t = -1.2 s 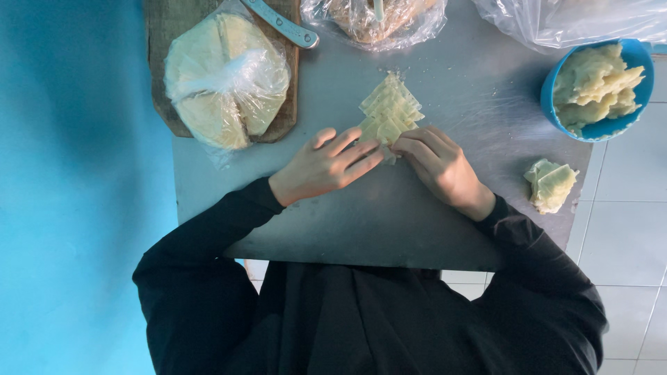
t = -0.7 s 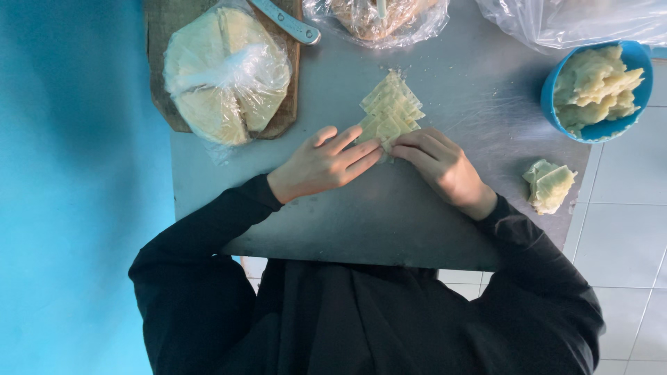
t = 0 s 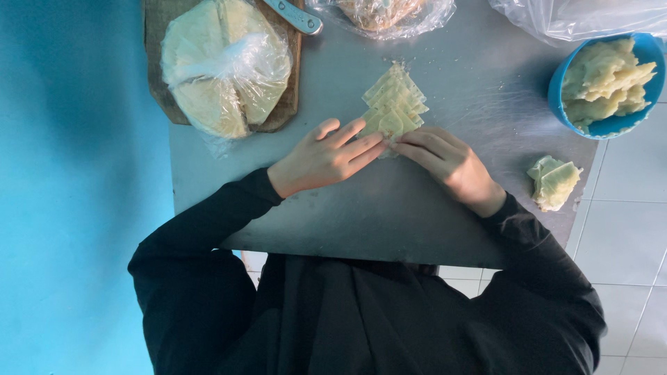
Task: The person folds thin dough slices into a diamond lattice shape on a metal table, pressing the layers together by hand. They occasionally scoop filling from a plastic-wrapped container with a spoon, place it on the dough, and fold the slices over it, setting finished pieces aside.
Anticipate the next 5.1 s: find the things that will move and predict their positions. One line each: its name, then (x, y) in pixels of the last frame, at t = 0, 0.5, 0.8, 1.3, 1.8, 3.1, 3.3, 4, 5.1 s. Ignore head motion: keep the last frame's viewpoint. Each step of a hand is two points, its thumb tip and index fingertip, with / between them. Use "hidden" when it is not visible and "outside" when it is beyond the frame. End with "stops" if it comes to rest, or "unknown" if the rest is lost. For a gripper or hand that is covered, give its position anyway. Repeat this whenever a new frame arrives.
thin dough wrapper with filling: (391, 134) (393, 134) (394, 133) (392, 132) (390, 135) (390, 127) (391, 127) (395, 120) (400, 114)
left hand: (361, 150)/(384, 138) (377, 165)/(384, 138) (382, 153)/(382, 139) (375, 142)/(378, 133) (376, 145)/(375, 132) (377, 130)/(376, 120) (378, 134)/(377, 125) (384, 126)/(373, 120) (389, 122)/(386, 111)
right hand: (415, 163)/(399, 144) (416, 162)/(400, 146) (408, 144)/(406, 136) (403, 145)/(403, 135) (402, 149)/(403, 138) (406, 132)/(405, 122) (406, 139)/(404, 128) (409, 123)/(412, 110) (405, 119)/(408, 110)

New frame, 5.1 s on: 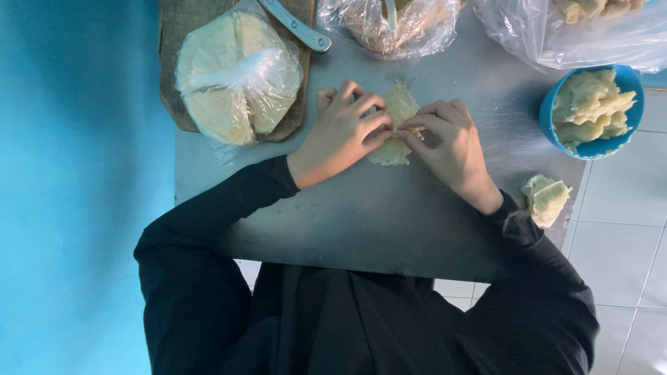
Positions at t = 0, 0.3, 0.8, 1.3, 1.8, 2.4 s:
thin dough wrapper with filling: (399, 131) (392, 125) (397, 114) (406, 100) (403, 99) (406, 85)
left hand: (388, 138)/(385, 128) (386, 136)/(384, 122) (379, 139)/(385, 116) (361, 157)/(364, 145) (350, 157)/(370, 142) (348, 160)/(369, 147)
right hand: (403, 135)/(407, 127) (404, 140)/(399, 127) (409, 129)/(400, 113) (410, 128)/(401, 100) (412, 120)/(404, 98) (412, 98)/(418, 83)

